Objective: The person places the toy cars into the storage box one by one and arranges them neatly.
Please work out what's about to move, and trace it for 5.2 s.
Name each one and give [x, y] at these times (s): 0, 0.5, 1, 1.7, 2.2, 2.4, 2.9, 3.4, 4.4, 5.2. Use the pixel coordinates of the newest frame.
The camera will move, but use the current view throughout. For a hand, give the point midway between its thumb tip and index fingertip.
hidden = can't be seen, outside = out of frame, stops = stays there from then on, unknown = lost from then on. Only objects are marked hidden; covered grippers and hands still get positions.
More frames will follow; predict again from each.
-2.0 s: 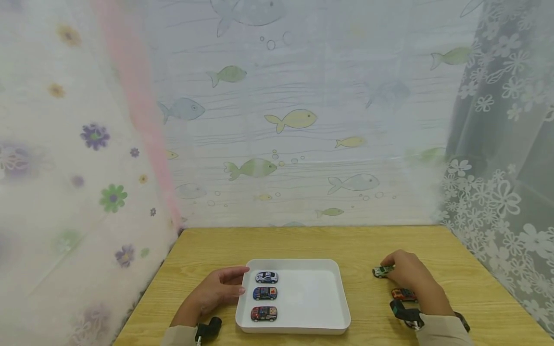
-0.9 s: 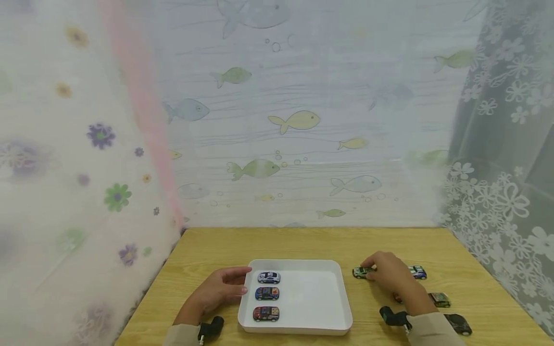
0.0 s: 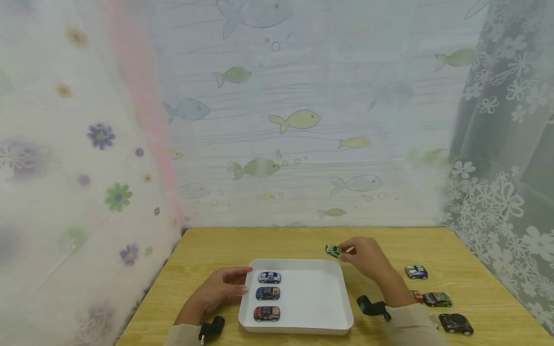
bright green toy car: [335, 252] [321, 253] [309, 258] [298, 276] stops
right hand: [336, 253] [322, 255] [310, 261] [299, 276] [299, 277] [299, 276] [299, 276] [301, 273] [344, 276] [375, 276]

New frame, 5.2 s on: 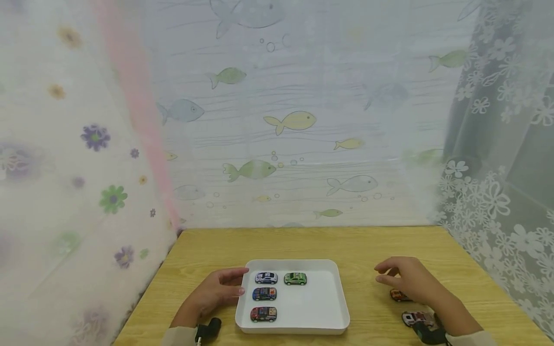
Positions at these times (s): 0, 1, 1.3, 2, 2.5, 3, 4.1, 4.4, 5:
orange and red toy car: [401, 295] [402, 296] [403, 295] [397, 290] [387, 286] [374, 274] [342, 260] [332, 264] [317, 273]
right hand: [372, 275] [403, 294] [402, 295] [398, 291] [389, 287] [374, 278] [342, 261] [334, 265] [318, 274]

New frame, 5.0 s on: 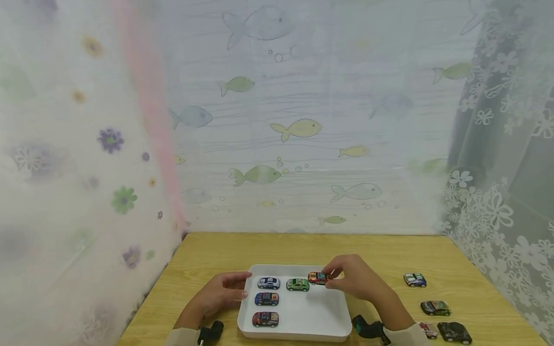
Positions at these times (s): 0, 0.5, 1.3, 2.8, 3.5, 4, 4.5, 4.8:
orange and red toy car: [319, 278] [310, 282] [298, 293] [297, 300] stops
white and red toy car: [428, 331] [428, 331] [428, 331] [428, 331] [428, 331] [428, 331] [428, 331] [416, 330]
right hand: [320, 279] [312, 284] [301, 295] [302, 297] [339, 289] [382, 304] [410, 320] [412, 325]

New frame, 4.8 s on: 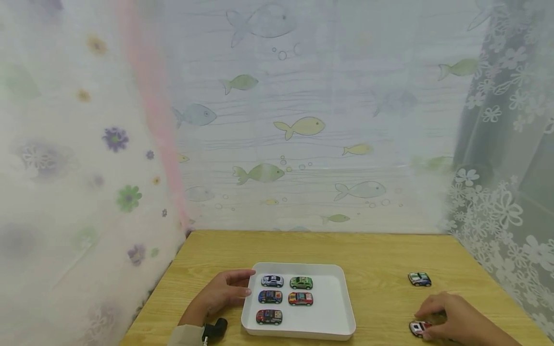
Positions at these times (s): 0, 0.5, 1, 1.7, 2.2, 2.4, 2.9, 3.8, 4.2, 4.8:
white and red toy car: [422, 330] [422, 330] [413, 323] [384, 303] [364, 293] [358, 291] [341, 286] [317, 293] [311, 299] [302, 310]
right hand: [417, 324] [417, 328] [409, 320] [376, 301] [358, 293] [352, 291] [336, 287] [312, 296] [307, 300] [296, 310]

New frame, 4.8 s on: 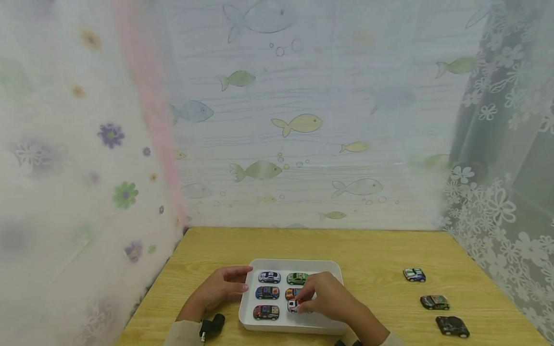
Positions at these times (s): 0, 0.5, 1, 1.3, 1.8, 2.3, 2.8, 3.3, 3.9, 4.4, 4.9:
white, blue and green toy car: [415, 275] [415, 275] [415, 275] [415, 275] [415, 275] [415, 275] [415, 275] [415, 275] [411, 273] [404, 275] [398, 275]
right hand: [293, 306] [291, 313] [291, 317] [291, 317] [310, 293] [343, 272] [375, 261] [397, 262] [400, 271] [398, 273] [391, 273]

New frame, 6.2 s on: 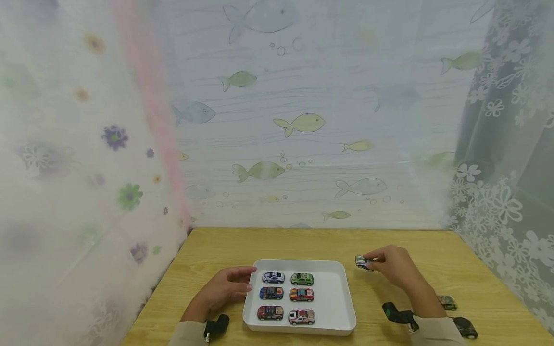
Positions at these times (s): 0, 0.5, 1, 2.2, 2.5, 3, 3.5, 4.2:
white, blue and green toy car: [365, 262] [351, 261] [337, 263] [329, 280] stops
right hand: [363, 262] [350, 260] [338, 261] [327, 278] [327, 278] [328, 276] [344, 271] [394, 282]

